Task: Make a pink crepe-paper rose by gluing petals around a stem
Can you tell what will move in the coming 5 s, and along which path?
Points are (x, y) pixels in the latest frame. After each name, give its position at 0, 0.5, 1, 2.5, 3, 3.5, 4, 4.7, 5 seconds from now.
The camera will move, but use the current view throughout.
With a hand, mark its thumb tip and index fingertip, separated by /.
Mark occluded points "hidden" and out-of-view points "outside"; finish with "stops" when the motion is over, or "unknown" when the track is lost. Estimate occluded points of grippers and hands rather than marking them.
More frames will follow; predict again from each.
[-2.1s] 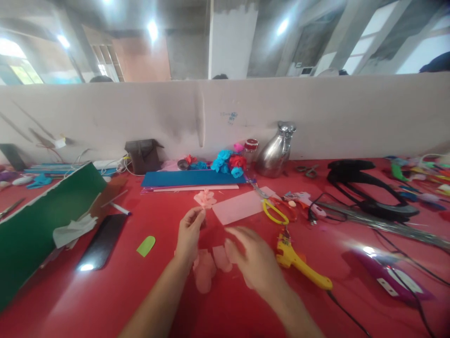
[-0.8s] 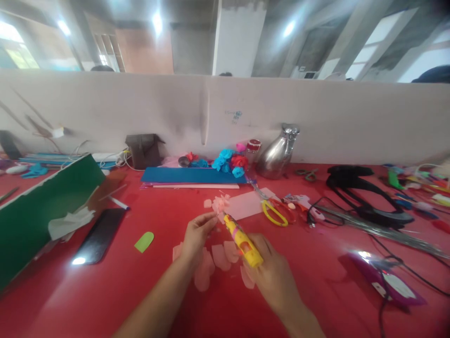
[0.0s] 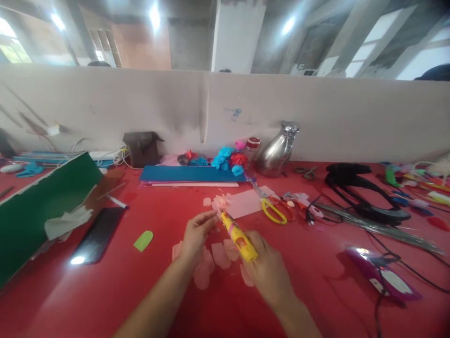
yellow hot glue gun: (240, 238) (243, 241) (243, 240) (250, 247) (293, 249) (300, 256) stops
right hand: (242, 243)/(243, 246) (249, 246)/(245, 246) (251, 247)/(247, 248) (257, 254)/(255, 256) (300, 253)/(293, 237) (220, 209)/(219, 210) (223, 211)/(222, 212) (223, 211)/(225, 214) (222, 213)/(226, 214)

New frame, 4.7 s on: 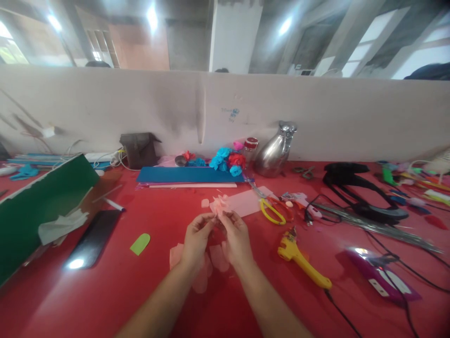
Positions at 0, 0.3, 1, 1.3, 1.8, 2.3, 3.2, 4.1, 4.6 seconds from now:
pink crepe-paper rose: (220, 206) (219, 206) (213, 199) (217, 200) (212, 202) (209, 204) (211, 203) (208, 206) (211, 207)
left hand: (217, 219)/(216, 216) (217, 220)/(216, 217) (213, 217)/(210, 214) (216, 221)/(213, 213) (210, 215)/(208, 213) (207, 215)/(207, 215) (209, 216)/(210, 215) (214, 215)/(216, 216) (211, 217)/(210, 216)
right hand: (220, 212)/(223, 215) (219, 214)/(223, 216) (216, 220)/(215, 218) (215, 219)/(212, 219) (211, 223)/(207, 224) (211, 224)/(208, 225) (212, 223)/(209, 225) (212, 227)/(208, 223) (213, 227)/(209, 222)

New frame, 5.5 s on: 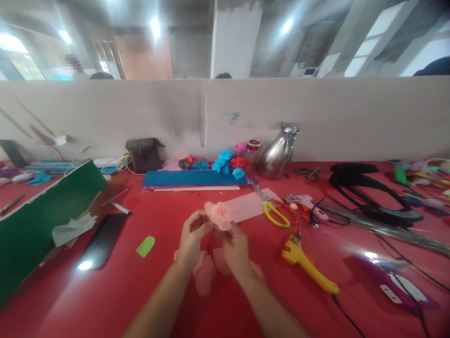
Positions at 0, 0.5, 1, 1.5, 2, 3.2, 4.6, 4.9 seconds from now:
pink crepe-paper rose: (221, 215) (219, 213) (220, 211) (214, 209) (213, 209) (223, 222) (205, 208) (212, 213)
left hand: (213, 222)/(212, 218) (213, 220)/(215, 225) (210, 220)/(213, 219) (210, 220)/(213, 219) (213, 220)/(212, 220) (214, 228)/(219, 230) (211, 217)/(211, 219) (218, 221)/(220, 219)
right hand: (221, 228)/(215, 227) (218, 227)/(214, 223) (219, 226)/(216, 228) (215, 228)/(213, 228) (216, 230)/(212, 226) (220, 233)/(214, 234) (221, 225)/(219, 222) (226, 219)/(222, 222)

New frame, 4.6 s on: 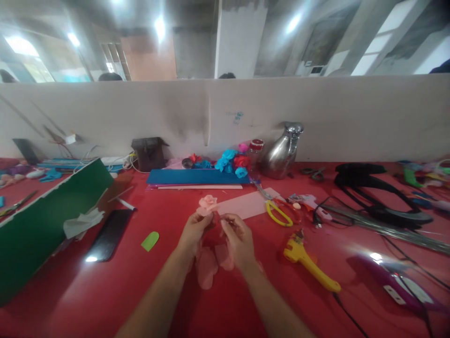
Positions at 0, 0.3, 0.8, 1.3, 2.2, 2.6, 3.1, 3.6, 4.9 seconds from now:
pink crepe-paper rose: (207, 205) (214, 210) (213, 209) (216, 216) (214, 215) (211, 205) stops
left hand: (214, 214)/(214, 216) (220, 218)/(222, 216) (219, 218)/(221, 220) (221, 222)/(217, 233) (219, 220)/(217, 220) (216, 217)/(219, 214) (215, 214)/(216, 213) (218, 217)/(217, 215) (213, 214)/(214, 210)
right hand: (223, 222)/(222, 219) (228, 216)/(225, 219) (229, 219)/(225, 225) (220, 223)/(218, 231) (230, 220)/(223, 218) (222, 219)/(219, 221) (217, 223)/(216, 220) (217, 223)/(216, 222) (214, 235)/(212, 217)

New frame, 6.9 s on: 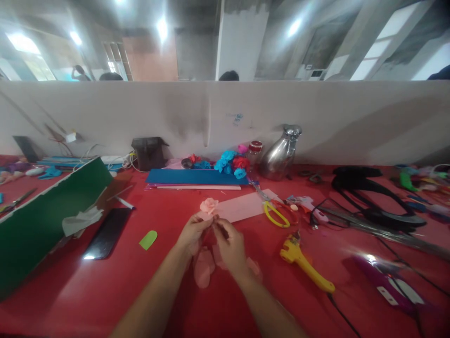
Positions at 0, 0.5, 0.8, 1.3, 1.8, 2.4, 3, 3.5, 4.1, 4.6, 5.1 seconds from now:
pink crepe-paper rose: (209, 208) (208, 212) (212, 218) (212, 217) (202, 207) (211, 214) (214, 218) (214, 218) (214, 218) (210, 214) (210, 214)
left hand: (215, 218)/(214, 218) (215, 218)/(217, 212) (215, 222)/(217, 219) (215, 221)/(217, 216) (211, 212)/(211, 207) (215, 218)/(216, 214) (216, 221)/(218, 218) (216, 221)/(217, 220) (214, 220)/(217, 218) (213, 218)/(215, 218) (212, 218)/(213, 216)
right hand: (214, 225)/(211, 223) (220, 226)/(217, 220) (227, 221)/(222, 218) (230, 218)/(225, 215) (224, 220)/(222, 218) (221, 222)/(219, 217) (220, 222)/(220, 217) (221, 221)/(222, 219) (221, 221)/(222, 223) (219, 221)/(219, 232) (217, 223)/(218, 232)

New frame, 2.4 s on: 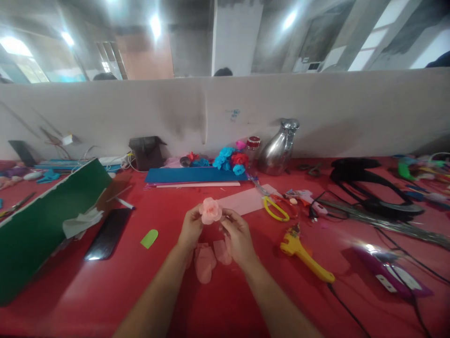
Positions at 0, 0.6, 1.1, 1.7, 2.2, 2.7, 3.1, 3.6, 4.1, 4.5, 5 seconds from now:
pink crepe-paper rose: (210, 210) (214, 214) (214, 215) (214, 215) (209, 211) (209, 210) (205, 208) (196, 197) (202, 199) (206, 209) (208, 213)
left hand: (214, 215)/(215, 210) (215, 217)/(217, 214) (216, 217)/(217, 216) (214, 216)/(216, 215) (213, 215)/(214, 214) (211, 214)/(213, 212) (209, 212)/(210, 205) (203, 204)/(203, 202) (206, 206)/(209, 203) (213, 214)/(213, 213) (216, 217)/(216, 218)
right hand: (221, 218)/(219, 213) (219, 218)/(220, 214) (221, 217)/(222, 215) (221, 217)/(222, 219) (219, 217)/(219, 228) (217, 220)/(218, 229) (224, 214)/(221, 224) (218, 216)/(216, 213) (215, 221)/(211, 219) (216, 223)/(210, 220) (219, 222)/(213, 218)

